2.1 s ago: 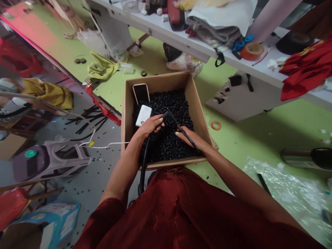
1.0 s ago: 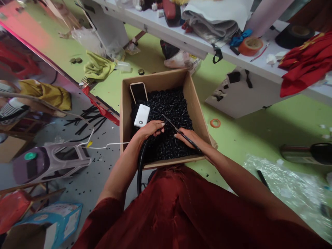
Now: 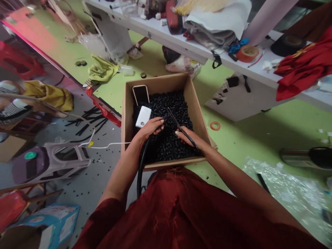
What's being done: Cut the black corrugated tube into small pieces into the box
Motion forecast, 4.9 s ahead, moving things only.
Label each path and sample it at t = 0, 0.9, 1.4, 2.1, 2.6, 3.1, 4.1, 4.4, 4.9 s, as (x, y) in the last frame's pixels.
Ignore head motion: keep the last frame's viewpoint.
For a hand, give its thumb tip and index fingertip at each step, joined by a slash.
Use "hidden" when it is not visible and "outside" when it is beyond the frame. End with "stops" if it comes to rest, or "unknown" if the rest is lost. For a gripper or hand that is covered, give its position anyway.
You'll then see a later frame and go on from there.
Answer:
black corrugated tube: (143, 155) (144, 152) (144, 152) (144, 152) (147, 152) (153, 153) (150, 149) (150, 150) (148, 151)
black-handled scissors: (182, 130) (181, 134) (181, 134) (181, 135) (184, 130) (188, 125) (184, 128) (182, 131) (182, 131)
left hand: (165, 121)/(165, 123) (169, 124)/(165, 127) (170, 125)/(167, 129) (169, 127)/(166, 130) (168, 127)/(171, 127) (177, 136)/(176, 126) (164, 117)/(166, 116) (164, 117)/(167, 116) (167, 120)/(169, 121)
right hand: (175, 133)/(176, 133) (174, 136)/(175, 136) (174, 137)/(175, 135) (176, 137)/(179, 139) (178, 131)/(181, 134) (178, 130)/(181, 127) (177, 130)/(177, 129) (175, 134)/(175, 132) (174, 134)/(175, 133)

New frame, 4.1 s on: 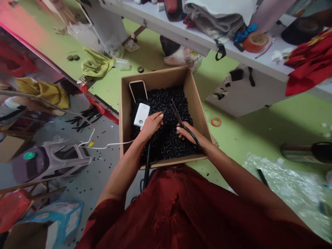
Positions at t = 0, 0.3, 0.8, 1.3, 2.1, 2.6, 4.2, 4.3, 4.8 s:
black corrugated tube: (149, 149) (149, 149) (147, 151) (146, 151) (145, 151) (145, 151) (143, 152) stops
black-handled scissors: (184, 126) (183, 129) (182, 129) (182, 130) (183, 129) (182, 131) (182, 133) stops
left hand: (163, 115)/(165, 113) (163, 115)/(166, 114) (166, 118)/(169, 119) (167, 120)/(166, 124) (162, 118)/(163, 122) (162, 118)/(163, 121) (168, 122)/(165, 128) (167, 122)/(165, 129) (166, 126)/(164, 132)
right hand: (177, 129)/(177, 127) (175, 132)/(175, 130) (174, 133)/(175, 131) (175, 131)/(178, 135) (176, 130)/(180, 134) (174, 133)/(179, 136) (175, 133)/(179, 137) (176, 134)/(180, 138) (175, 137)/(178, 139)

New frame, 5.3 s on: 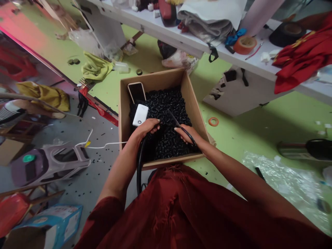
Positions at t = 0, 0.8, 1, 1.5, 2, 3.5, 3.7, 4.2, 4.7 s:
black corrugated tube: (141, 152) (147, 151) (146, 151) (146, 150) (145, 151) (144, 152) (144, 151) (146, 149) (146, 148)
left hand: (160, 121)/(161, 126) (162, 118)/(164, 115) (161, 117)/(161, 120) (163, 118)/(165, 117) (165, 120)/(167, 119) (163, 122)/(162, 127) (161, 121)/(160, 123) (162, 118)/(164, 115) (163, 118)/(165, 116)
right hand: (175, 130)/(179, 134) (174, 129)/(175, 130) (173, 129)/(174, 128) (172, 131)/(174, 131) (172, 132)/(173, 131) (175, 130)/(180, 135) (176, 128)/(180, 133) (176, 127)/(178, 132) (173, 129)/(174, 128)

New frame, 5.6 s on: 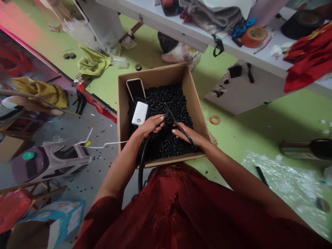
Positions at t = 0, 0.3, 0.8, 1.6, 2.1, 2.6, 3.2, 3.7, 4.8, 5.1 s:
left hand: (166, 117)/(169, 118) (165, 118)/(168, 118) (166, 119)/(169, 120) (164, 120)/(162, 124) (162, 116)/(164, 115) (164, 115)/(167, 115) (165, 116)/(168, 117) (167, 119)/(168, 121) (163, 118)/(164, 119) (163, 116)/(165, 117)
right hand: (172, 131)/(172, 126) (172, 132)/(172, 127) (176, 132)/(176, 132) (179, 130)/(179, 133) (175, 127)/(178, 131) (175, 125)/(174, 127) (174, 128)/(174, 132) (173, 129)/(175, 132) (176, 126)/(179, 129) (176, 127)/(178, 129)

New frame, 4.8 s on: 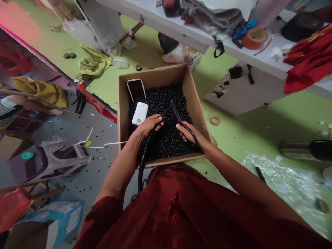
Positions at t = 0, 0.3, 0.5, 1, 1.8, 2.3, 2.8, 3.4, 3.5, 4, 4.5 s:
black-handled scissors: (184, 125) (183, 125) (182, 126) (181, 127) (180, 127) (181, 129) (181, 131) (183, 125) (181, 125) (175, 121) (174, 124)
left hand: (164, 118)/(164, 120) (164, 116)/(166, 117) (164, 116)/(165, 118) (165, 116)/(166, 118) (166, 118)/(166, 122) (166, 119)/(166, 123) (165, 121)/(166, 124) (160, 118)/(160, 120) (159, 116)/(160, 118) (158, 112)/(159, 113) (160, 114)/(162, 115)
right hand: (176, 127)/(179, 130) (176, 127)/(178, 130) (175, 127)/(177, 129) (173, 130)/(174, 130) (173, 131)/(174, 131) (175, 131)/(180, 134) (175, 133)/(177, 135) (175, 125)/(178, 129) (173, 124)/(175, 129) (167, 124)/(170, 123) (166, 127)/(168, 124)

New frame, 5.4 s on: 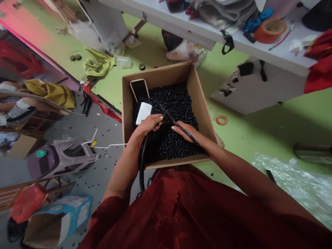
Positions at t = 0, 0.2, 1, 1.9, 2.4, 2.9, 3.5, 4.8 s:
left hand: (165, 118)/(163, 121) (164, 119)/(161, 122) (161, 115)/(160, 118) (163, 116)/(163, 119) (164, 117)/(164, 121) (164, 120)/(165, 122) (167, 118)/(167, 121) (163, 114)/(165, 113)

